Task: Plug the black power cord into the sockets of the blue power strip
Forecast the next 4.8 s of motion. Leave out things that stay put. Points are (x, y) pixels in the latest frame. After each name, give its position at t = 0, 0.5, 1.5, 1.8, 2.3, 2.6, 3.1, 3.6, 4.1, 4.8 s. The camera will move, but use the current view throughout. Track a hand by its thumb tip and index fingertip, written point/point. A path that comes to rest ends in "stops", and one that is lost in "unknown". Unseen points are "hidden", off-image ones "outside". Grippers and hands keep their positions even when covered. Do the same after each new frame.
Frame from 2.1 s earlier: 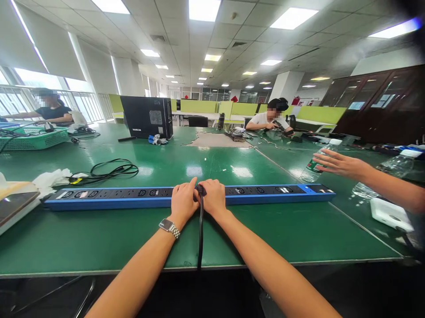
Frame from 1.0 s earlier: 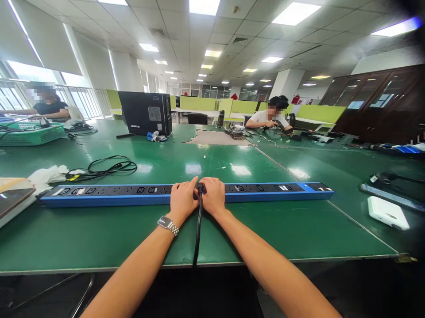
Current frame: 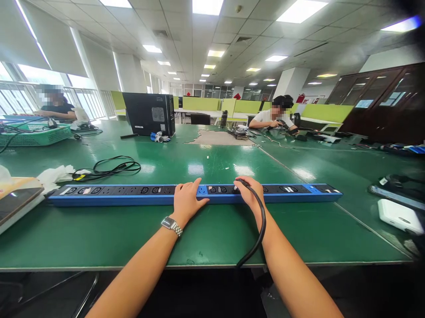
black power cord with plug: (242, 182) (239, 185) (238, 190) (239, 189) (239, 189) (239, 189) (240, 188) (243, 185) (239, 188) (238, 189)
right hand: (236, 181)/(234, 181) (233, 185)/(232, 182) (231, 190)/(232, 184) (230, 189)/(237, 183) (231, 188)/(237, 187) (231, 188)/(236, 187) (233, 187)/(237, 186) (236, 185)/(239, 186) (232, 188)/(237, 187) (230, 189)/(237, 188)

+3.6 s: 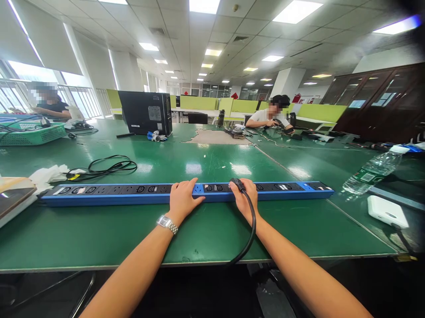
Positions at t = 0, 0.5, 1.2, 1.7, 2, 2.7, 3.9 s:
black power cord with plug: (238, 184) (234, 187) (234, 188) (234, 187) (232, 187) (234, 188) (156, 184)
left hand: (202, 197)/(198, 180) (202, 196)/(198, 180) (202, 197)/(198, 181) (202, 197)/(198, 181) (202, 197)/(198, 181) (202, 196)/(198, 181) (159, 184)/(158, 178)
right hand: (231, 184)/(235, 185) (227, 186)/(232, 185) (225, 187)/(232, 187) (226, 185)/(231, 188) (225, 187)/(232, 186) (228, 185)/(233, 186) (216, 193)/(215, 191)

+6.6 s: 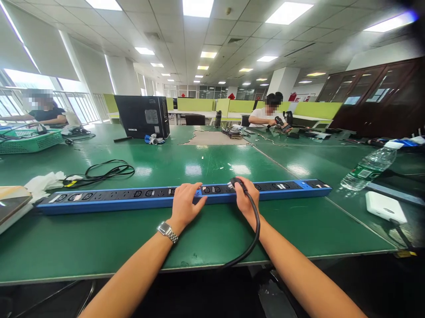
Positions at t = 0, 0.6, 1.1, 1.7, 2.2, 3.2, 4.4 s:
right hand: (237, 183)/(234, 179) (230, 186)/(228, 181) (229, 186)/(227, 181) (231, 185)/(230, 181) (233, 184)/(232, 180) (227, 188)/(227, 182) (225, 188)/(229, 186)

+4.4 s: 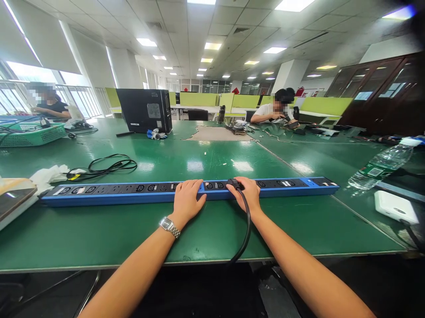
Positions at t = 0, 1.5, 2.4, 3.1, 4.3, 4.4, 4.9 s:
black power cord with plug: (235, 184) (154, 182) (161, 187) (161, 187) (194, 182) (196, 182) (199, 186)
left hand: (204, 194)/(203, 182) (162, 179)/(155, 173) (167, 188)/(166, 178) (167, 188)/(166, 181) (198, 183)/(198, 178) (200, 184)/(199, 180) (201, 189)/(201, 179)
right hand: (228, 184)/(232, 182) (227, 184)/(230, 196) stops

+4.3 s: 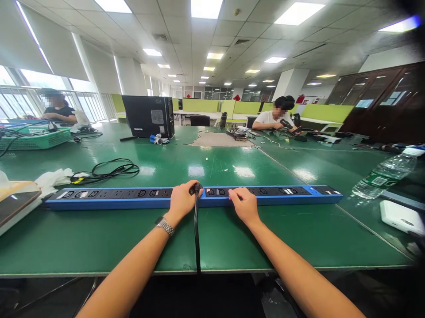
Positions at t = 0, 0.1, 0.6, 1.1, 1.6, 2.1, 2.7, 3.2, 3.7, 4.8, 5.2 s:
black power cord with plug: (196, 188) (198, 188) (201, 192) (202, 188) (233, 188) (240, 187) (238, 189) (238, 189) (237, 191) (213, 199) (174, 189)
left hand: (200, 189)/(200, 184) (202, 190)/(201, 186) (202, 195)/(203, 185) (201, 193)/(202, 182) (215, 201)/(213, 191) (203, 194)/(204, 190) (204, 195)/(205, 191) (204, 195)/(205, 193) (204, 196)/(205, 193) (218, 205)/(216, 193) (179, 190)/(178, 182)
right hand: (231, 190)/(231, 201) (231, 190)/(231, 201) (230, 191)/(230, 202) (219, 199)/(220, 198) (235, 190)/(232, 185) (238, 189)/(235, 184) (232, 188)/(233, 182) (232, 189)/(232, 183) (231, 191)/(231, 186) (215, 203)/(214, 194) (222, 194)/(223, 189)

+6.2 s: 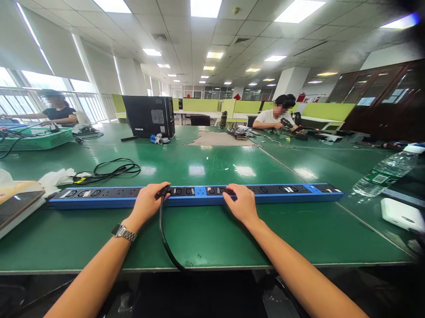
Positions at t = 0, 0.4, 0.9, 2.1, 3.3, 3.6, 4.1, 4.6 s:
black power cord with plug: (164, 191) (164, 191) (164, 184) (201, 190) (200, 188) (199, 187) (223, 190) (241, 186)
left hand: (169, 193)/(170, 185) (168, 193)/(168, 186) (170, 186)/(168, 179) (201, 194)/(202, 183) (202, 191)/(202, 185) (201, 189)/(200, 181) (216, 202)/(215, 187) (204, 192)/(202, 183)
right hand: (225, 193)/(225, 189) (225, 193)/(226, 189) (225, 193)/(226, 188) (217, 198)/(217, 190) (217, 198)/(218, 191) (217, 197)/(222, 205) (227, 192)/(226, 188) (239, 186)/(239, 186)

